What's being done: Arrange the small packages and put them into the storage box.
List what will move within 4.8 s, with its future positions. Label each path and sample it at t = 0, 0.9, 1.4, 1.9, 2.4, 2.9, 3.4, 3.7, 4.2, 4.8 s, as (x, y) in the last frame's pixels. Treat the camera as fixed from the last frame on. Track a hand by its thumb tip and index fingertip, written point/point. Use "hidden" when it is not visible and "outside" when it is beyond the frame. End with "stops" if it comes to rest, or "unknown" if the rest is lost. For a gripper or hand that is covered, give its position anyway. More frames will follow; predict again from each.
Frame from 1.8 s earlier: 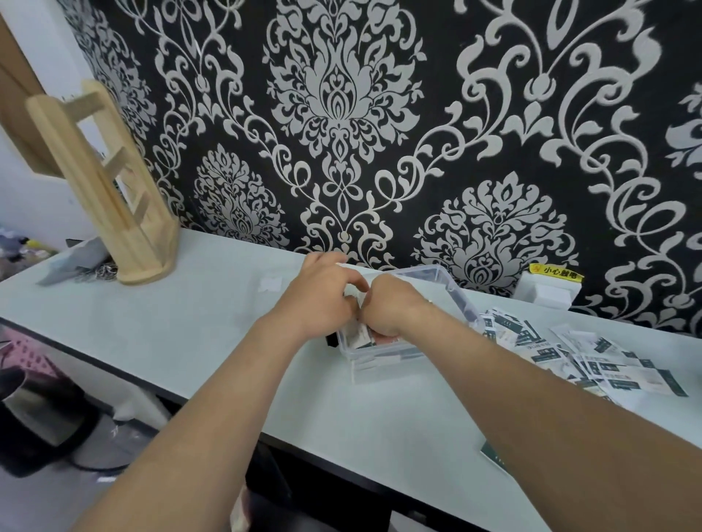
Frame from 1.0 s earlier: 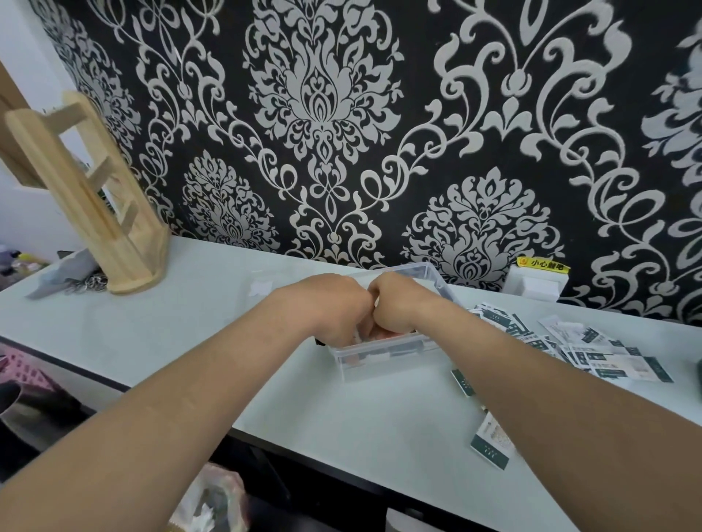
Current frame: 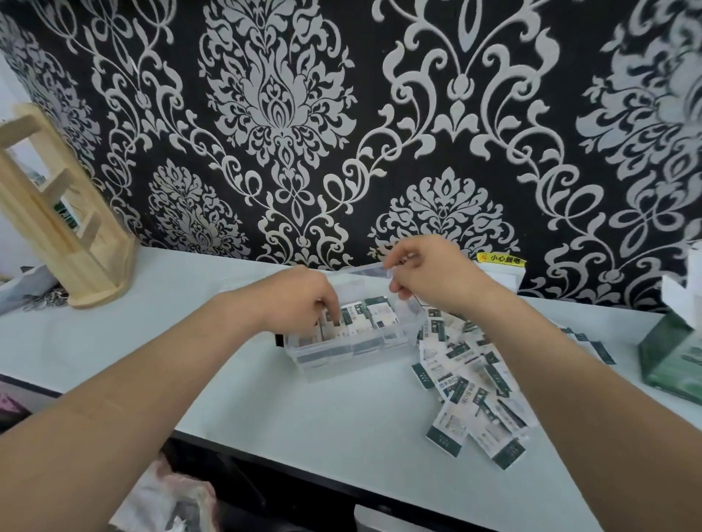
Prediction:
stack of white and green bandage packets: hidden (530, 373) (524, 362) (511, 335) (512, 307) (510, 349) (509, 346) (527, 311) (549, 325) (553, 328)
left hand: (315, 303)/(340, 320) (506, 424)/(485, 353) (487, 388)/(471, 377) (497, 350)/(500, 346) (522, 331)/(507, 355) (455, 379)/(457, 364) (488, 394)/(473, 371) (485, 342)/(476, 353) (556, 403)/(508, 364) (499, 332)/(491, 342)
right hand: (398, 270)/(382, 269) (526, 386)/(515, 357) (508, 389)/(532, 384) (486, 394)/(523, 384) (521, 319)/(509, 339) (516, 361)/(525, 368) (507, 353)/(507, 367) (532, 320)/(510, 328) (556, 323)/(539, 333) (560, 324)/(538, 329)

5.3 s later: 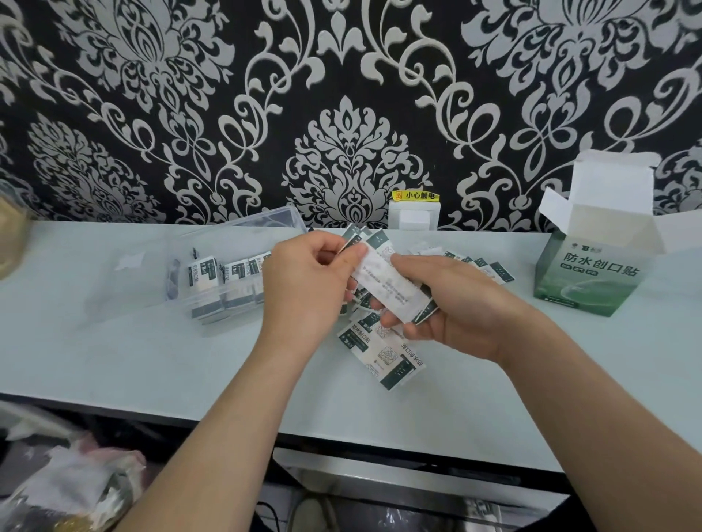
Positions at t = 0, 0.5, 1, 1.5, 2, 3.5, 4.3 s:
stack of white and green bandage packets: (388, 282) (387, 272) (411, 241) (416, 282) (410, 276) (397, 303) (386, 317)
left hand: (359, 242)/(361, 251) (363, 251)/(366, 225) (438, 290)/(434, 296) (402, 253)/(404, 236) (407, 240)/(392, 251) (385, 352)/(360, 311) (383, 346)/(361, 316)
right hand: (388, 259)/(365, 279) (393, 249)/(369, 270) (418, 246)/(396, 264) (410, 251)/(394, 277) (405, 255)/(384, 253) (388, 323)/(406, 311) (375, 339)/(391, 321)

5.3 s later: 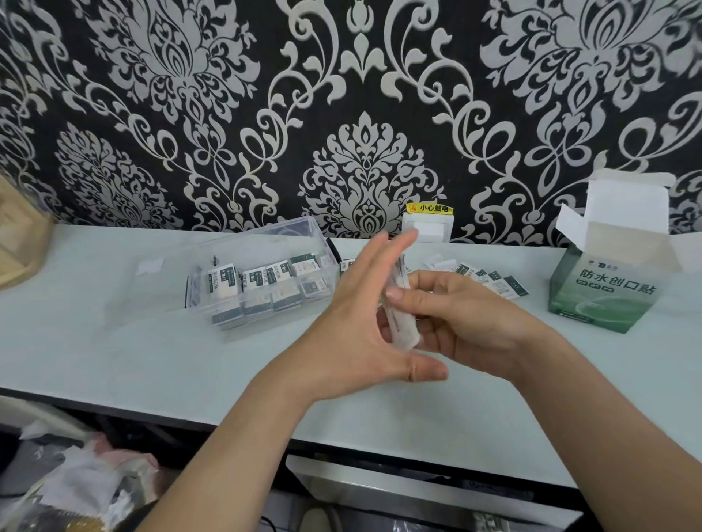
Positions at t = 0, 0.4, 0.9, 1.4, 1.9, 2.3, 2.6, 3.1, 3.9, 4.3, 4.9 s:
stack of white and green bandage packets: (400, 310) (398, 308) (371, 295) (252, 235) (241, 281) (245, 285) (253, 285) (265, 276) hidden hidden hidden
left hand: (452, 370)/(428, 229) (434, 358)/(422, 266) (352, 276)/(364, 265) (241, 242)/(237, 215) (226, 276)/(237, 284) (219, 275)/(232, 278) (242, 281)/(242, 274) (267, 278)/(282, 265) (414, 309)/(409, 284) (406, 291)/(400, 261) (400, 289)/(401, 267)
right hand: (385, 298)/(386, 291) (380, 307)/(366, 300) (361, 294)/(352, 283) (248, 248)/(263, 236) (253, 286)/(261, 268) (270, 276)/(267, 266) (268, 274)/(265, 267) (325, 211)/(308, 211) (443, 305)/(433, 280) (452, 310)/(433, 280) (453, 310)/(449, 293)

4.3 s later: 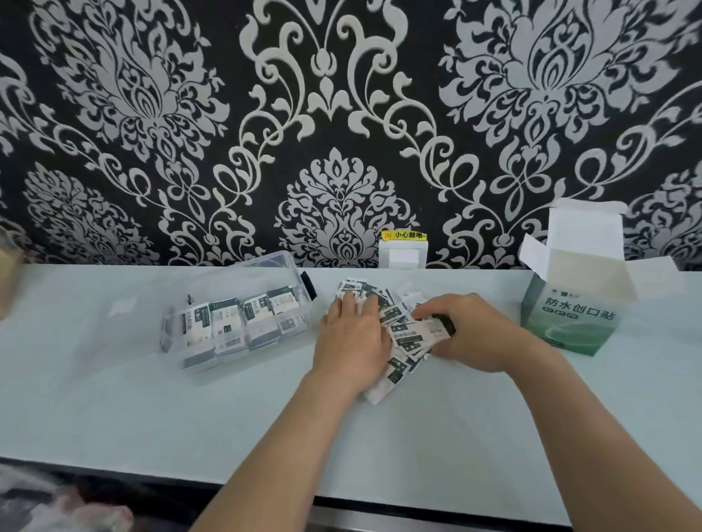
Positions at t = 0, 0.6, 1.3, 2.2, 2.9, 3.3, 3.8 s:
stack of white and green bandage packets: (422, 332) (422, 332) (416, 308) (389, 317) (432, 297) (445, 292) (398, 301)
left hand: (382, 323)/(376, 291) (376, 322)/(377, 299) (379, 309)/(401, 299) (393, 322)/(401, 308) (390, 298)/(397, 287) (383, 314)/(402, 304) (388, 295)/(387, 269)
right hand: (428, 341)/(408, 309) (429, 341)/(425, 322) (426, 303)/(401, 306) (391, 291)/(381, 295) (454, 294)/(433, 293) (467, 292)/(445, 287) (421, 303)/(405, 295)

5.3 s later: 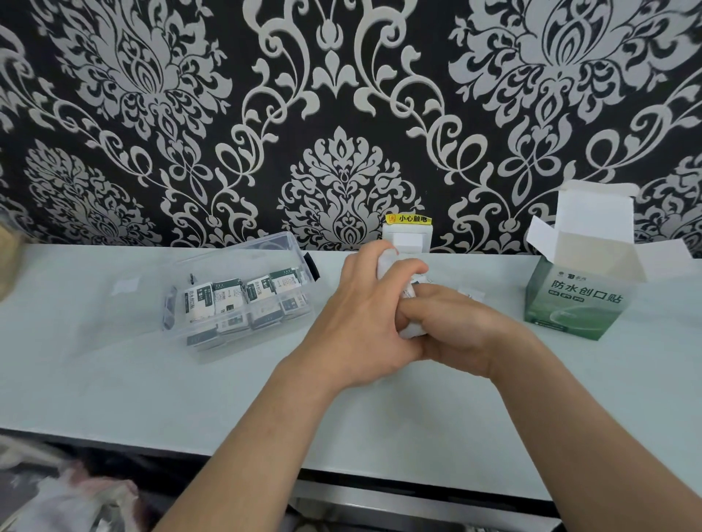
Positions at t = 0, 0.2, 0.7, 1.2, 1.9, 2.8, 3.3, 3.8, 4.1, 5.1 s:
stack of white and green bandage packets: (401, 287) (394, 283) (371, 296) (263, 239) (238, 293) (243, 299) (260, 295) hidden hidden hidden
left hand: (425, 343)/(430, 264) (432, 329)/(413, 258) (340, 281)/(361, 274) (241, 214)/(248, 203) (224, 308)/(231, 300) (218, 297)/(233, 298) (259, 312)/(266, 293) (269, 317)/(275, 294) (299, 235)/(306, 238) (382, 280)/(385, 287)
right hand: (392, 330)/(373, 327) (396, 309)/(402, 305) (362, 274)/(352, 301) (248, 244)/(258, 246) (248, 297)/(255, 279) (263, 290)/(262, 275) (269, 260)/(262, 262) (316, 222)/(312, 225) (396, 291)/(396, 274) (407, 315)/(393, 269)

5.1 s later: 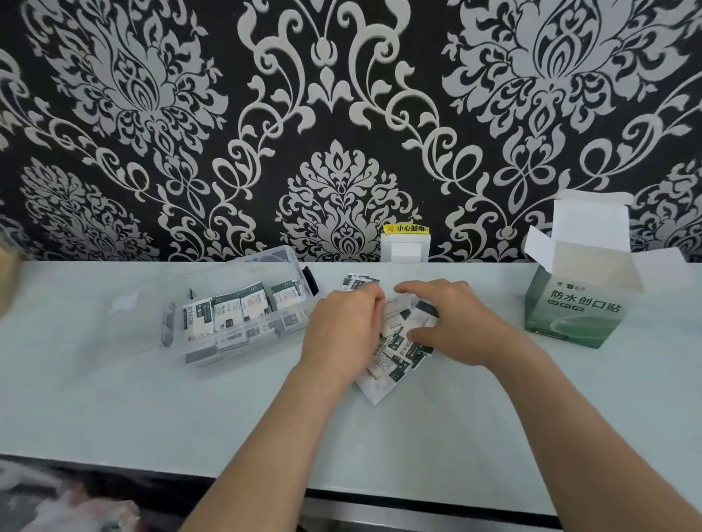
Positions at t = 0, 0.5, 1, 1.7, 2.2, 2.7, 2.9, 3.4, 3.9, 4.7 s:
stack of white and green bandage packets: (399, 307) (412, 313) (434, 336) (443, 333) (434, 330) (447, 306) (450, 278) (441, 310) (440, 302) (406, 297)
left hand: (381, 293)/(385, 300) (405, 319)/(398, 324) (442, 348)/(417, 332) (409, 329)/(409, 343) (409, 330)/(411, 338) (422, 302)/(442, 288) (426, 305)/(435, 301) (406, 307)/(423, 291) (378, 339)/(390, 312) (409, 282)/(401, 267)
right hand: (407, 327)/(393, 281) (430, 310)/(407, 292) (435, 316)/(429, 295) (448, 346)/(445, 321) (448, 355)/(447, 329) (456, 304)/(444, 283) (444, 277)/(437, 265) (437, 276)/(426, 273) (422, 298)/(414, 298) (398, 271)/(378, 271)

